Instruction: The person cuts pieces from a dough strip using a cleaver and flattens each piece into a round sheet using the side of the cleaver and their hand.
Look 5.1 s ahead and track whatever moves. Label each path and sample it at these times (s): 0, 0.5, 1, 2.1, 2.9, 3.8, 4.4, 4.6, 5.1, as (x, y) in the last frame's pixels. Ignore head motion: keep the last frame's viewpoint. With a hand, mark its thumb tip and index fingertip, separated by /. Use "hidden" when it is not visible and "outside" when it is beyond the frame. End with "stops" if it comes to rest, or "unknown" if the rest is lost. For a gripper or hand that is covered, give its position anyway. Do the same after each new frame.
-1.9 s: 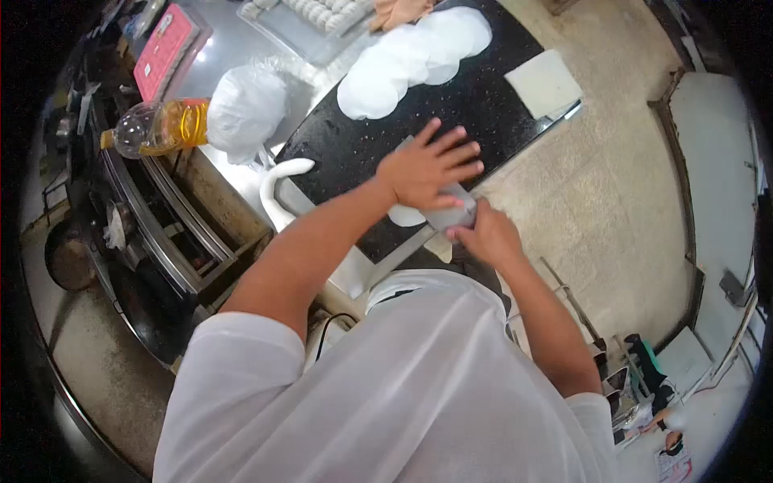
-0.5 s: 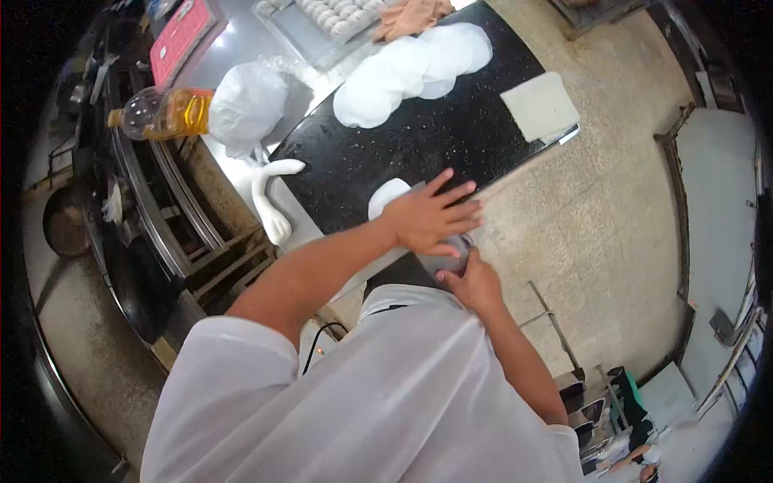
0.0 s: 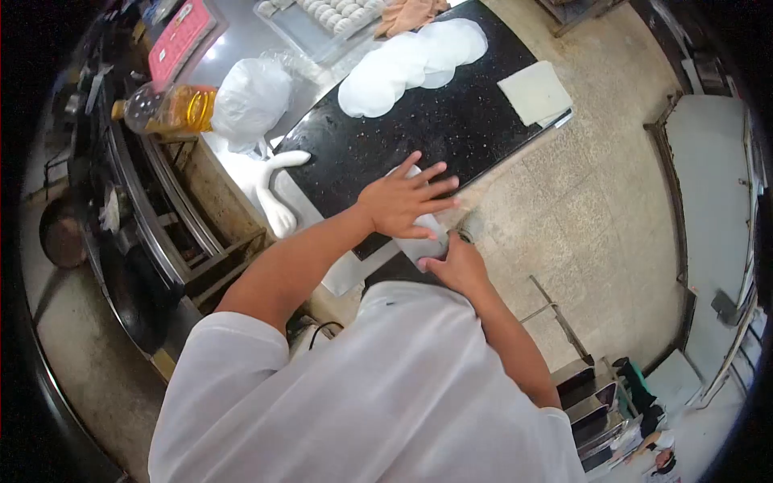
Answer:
steel cleaver with black handle: (418, 229) (445, 217) (418, 164) (530, 115) (337, 225) (479, 192) (584, 178) (554, 101) (416, 237)
long white dough strip: (263, 181) (263, 181) (263, 181) (264, 191) (291, 175) stops
white dough piece / round sheet: (403, 179) (403, 179) (392, 199) (360, 97) stops
left hand: (431, 235)/(456, 201) (455, 171)/(450, 140) (401, 182)/(399, 167) (299, 151)/(290, 142) (320, 212)/(312, 201) (319, 219)/(311, 218) (439, 205)/(443, 163) (448, 199)/(459, 160) (430, 234)/(450, 197)
right hand: (426, 259)/(448, 238) (437, 260)/(466, 249) (436, 215)/(455, 207) (536, 150)/(537, 159) (373, 258)/(379, 253) (504, 241)/(508, 235) (569, 232)/(562, 226) (550, 134)/(542, 145) (430, 252)/(444, 246)

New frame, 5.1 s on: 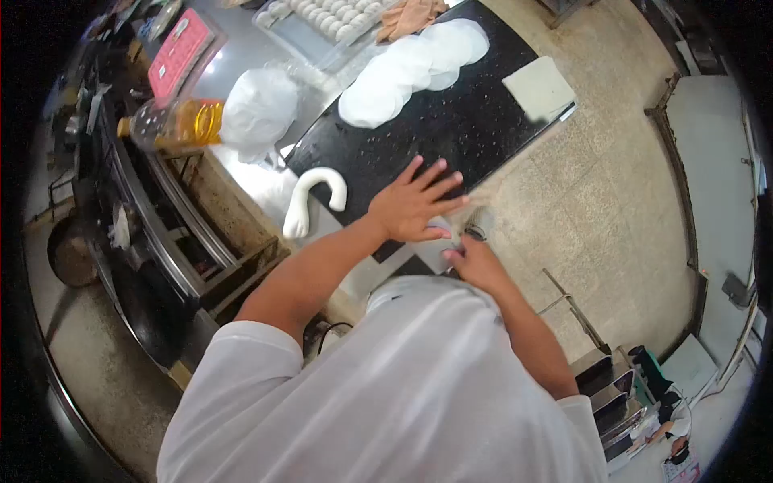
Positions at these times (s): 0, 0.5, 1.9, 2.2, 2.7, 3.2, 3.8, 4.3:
steel cleaver with black handle: (432, 237) (440, 234) (446, 220) (457, 179) (464, 180) (472, 189) (465, 167) (473, 221)
left hand: (446, 234)/(463, 196) (450, 249)/(475, 218) (459, 215)/(478, 183) (473, 169)/(491, 134) (479, 174)/(493, 137) (488, 180)/(505, 147) (482, 154)/(498, 115) (425, 181)/(413, 160)
right hand: (447, 251)/(459, 244) (444, 256)/(464, 245) (452, 251)/(476, 226) (463, 209)/(491, 183) (473, 206)/(498, 184) (480, 218)/(504, 189) (473, 198)/(499, 174) (480, 268)/(497, 263)

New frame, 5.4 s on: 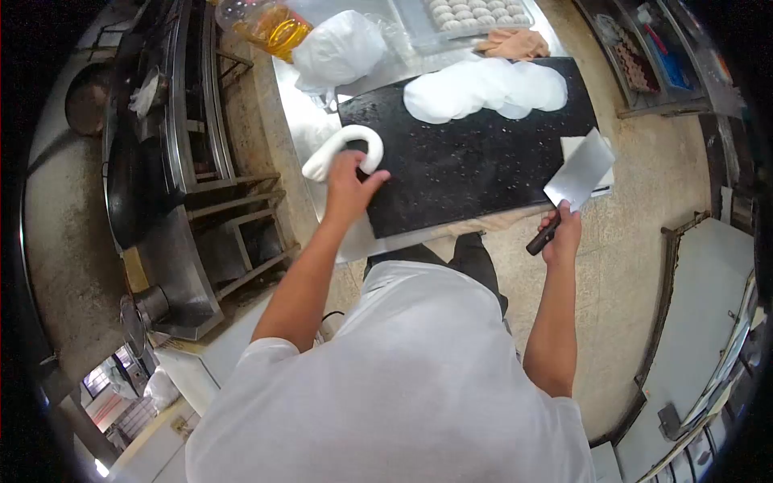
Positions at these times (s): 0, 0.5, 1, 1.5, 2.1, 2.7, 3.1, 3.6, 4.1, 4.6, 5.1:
steel cleaver with black handle: (577, 175) (365, 192) (469, 251) (568, 185) (450, 222) (440, 245) (454, 224) (452, 228) (456, 224) (457, 229) (492, 203)
white dough piece / round sheet: hidden (344, 172) hidden hidden (433, 200) stops
left hand: (383, 171)/(362, 153) (360, 176)/(350, 166) (408, 217)/(409, 196) (476, 214)/(493, 181) (474, 221)/(503, 194) (449, 260)/(481, 246) (476, 226)/(506, 203) (475, 226)/(504, 202) (484, 224)/(512, 198) (486, 226)/(518, 201) (523, 193)/(548, 161)
right hand: (564, 200)/(561, 205) (391, 238)/(398, 234) (473, 300)/(480, 299) (561, 213)/(551, 222) (450, 245)/(467, 245) (432, 269)/(463, 259) (447, 253)/(477, 240) (448, 257)/(477, 247) (453, 256)/(478, 243) (454, 254)/(479, 243) (471, 238)/(503, 235)

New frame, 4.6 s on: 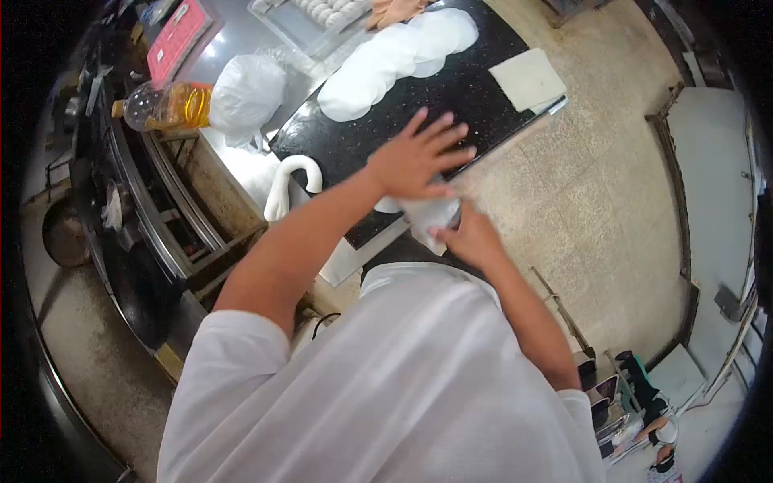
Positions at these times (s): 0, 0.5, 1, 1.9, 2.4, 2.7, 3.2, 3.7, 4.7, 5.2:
steel cleaver with black handle: (424, 208) (446, 167) (441, 156) (527, 89) (322, 209) (355, 216) (574, 112) (410, 224) (424, 210) (428, 207)
white dough piece / round sheet: (388, 193) (388, 193) (388, 183) (340, 101) stops
white dough piece / round sheet: hidden hidden hidden hidden (320, 185) (308, 192) hidden hidden (389, 178) (389, 178)
left hand: (450, 192)/(471, 153) (469, 143)/(478, 99) (391, 171)/(385, 153) (318, 182)/(295, 182) (314, 197)/(303, 185) (301, 197)/(299, 194) (438, 193)/(444, 152) (425, 221)/(447, 187) (436, 218)/(462, 189) (445, 216)/(469, 182)
right hand: (432, 233)/(455, 211) (443, 210)/(475, 193) (454, 207)/(472, 198) (531, 124)/(528, 130) (370, 242)/(371, 236) (400, 249)/(404, 244) (555, 154)/(547, 149) (422, 240)/(437, 234) (431, 241)/(457, 222) (437, 244)/(465, 219)

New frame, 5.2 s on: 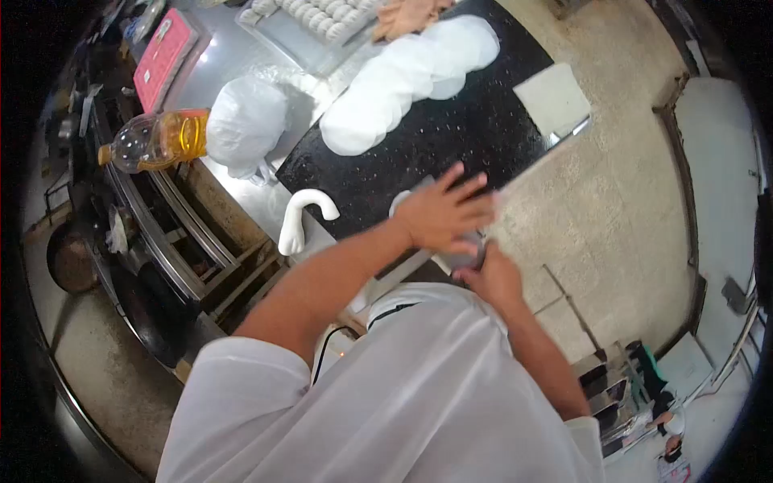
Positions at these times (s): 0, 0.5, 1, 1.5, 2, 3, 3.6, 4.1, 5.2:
steel cleaver with black handle: (449, 237) (456, 233) (461, 239) (449, 247) (453, 263) (540, 168) (431, 195) (394, 252) (439, 228)
left hand: (467, 247)/(492, 212) (476, 252)/(498, 218) (484, 253)/(507, 218) (469, 257)/(492, 218) (456, 220)/(440, 191) (297, 156)/(278, 143) (331, 221)/(315, 216) (320, 228)/(320, 232) (457, 233)/(475, 193)
right hand: (458, 273)/(486, 245) (463, 272)/(492, 241) (466, 274)/(491, 248) (454, 272)/(475, 246) (455, 304)/(477, 284) (578, 212)/(584, 205) (462, 247)/(467, 240) (439, 290)/(441, 281) (456, 252)/(468, 243)

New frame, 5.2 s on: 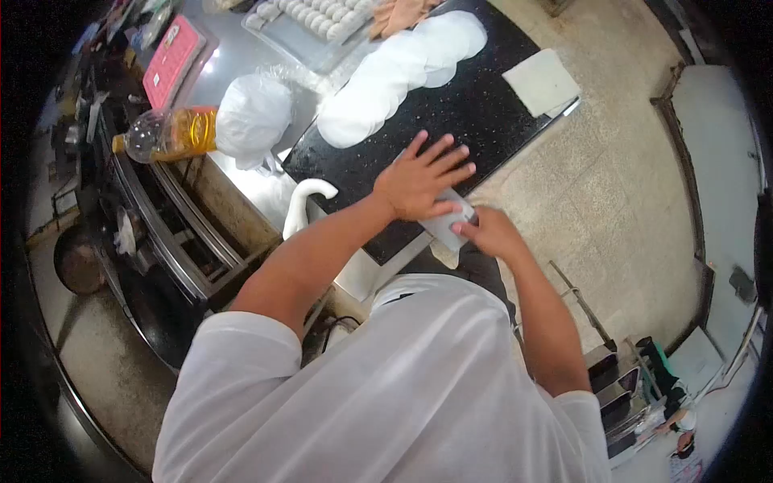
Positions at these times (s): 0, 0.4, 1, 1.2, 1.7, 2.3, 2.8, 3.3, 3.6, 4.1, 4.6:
steel cleaver with black handle: (440, 210) (441, 222) (454, 190) (444, 204) (448, 207) (461, 230) (438, 228) (469, 192) (470, 234) (430, 217) (572, 93)
long white dough strip: (300, 196) (300, 196) (300, 196) (300, 196) (300, 196) (300, 196) (300, 196) (300, 196) (300, 196) (300, 196) (291, 213)
white dough piece / round sheet: hidden hidden (412, 198) (412, 198) (412, 198) (412, 198) (412, 198) (412, 198) (405, 199) (391, 197) (337, 126)
left hand: (457, 214)/(472, 174) (452, 235)/(477, 204) (467, 190)/(487, 153) (462, 201)/(482, 165) (464, 203)/(484, 165) (474, 241)/(493, 207) (453, 222)/(470, 183) (478, 145)/(468, 103) (430, 184)/(416, 166) (371, 175)/(364, 157) (327, 175)/(312, 187)
right hand: (457, 234)/(469, 226) (450, 252)/(473, 235) (461, 222)/(489, 200) (451, 239)/(475, 216) (454, 242)/(479, 217) (469, 262)/(488, 236) (451, 254)/(469, 230) (468, 234)/(494, 217) (479, 281)/(496, 274) (466, 240)/(473, 222) (564, 143)/(561, 148)

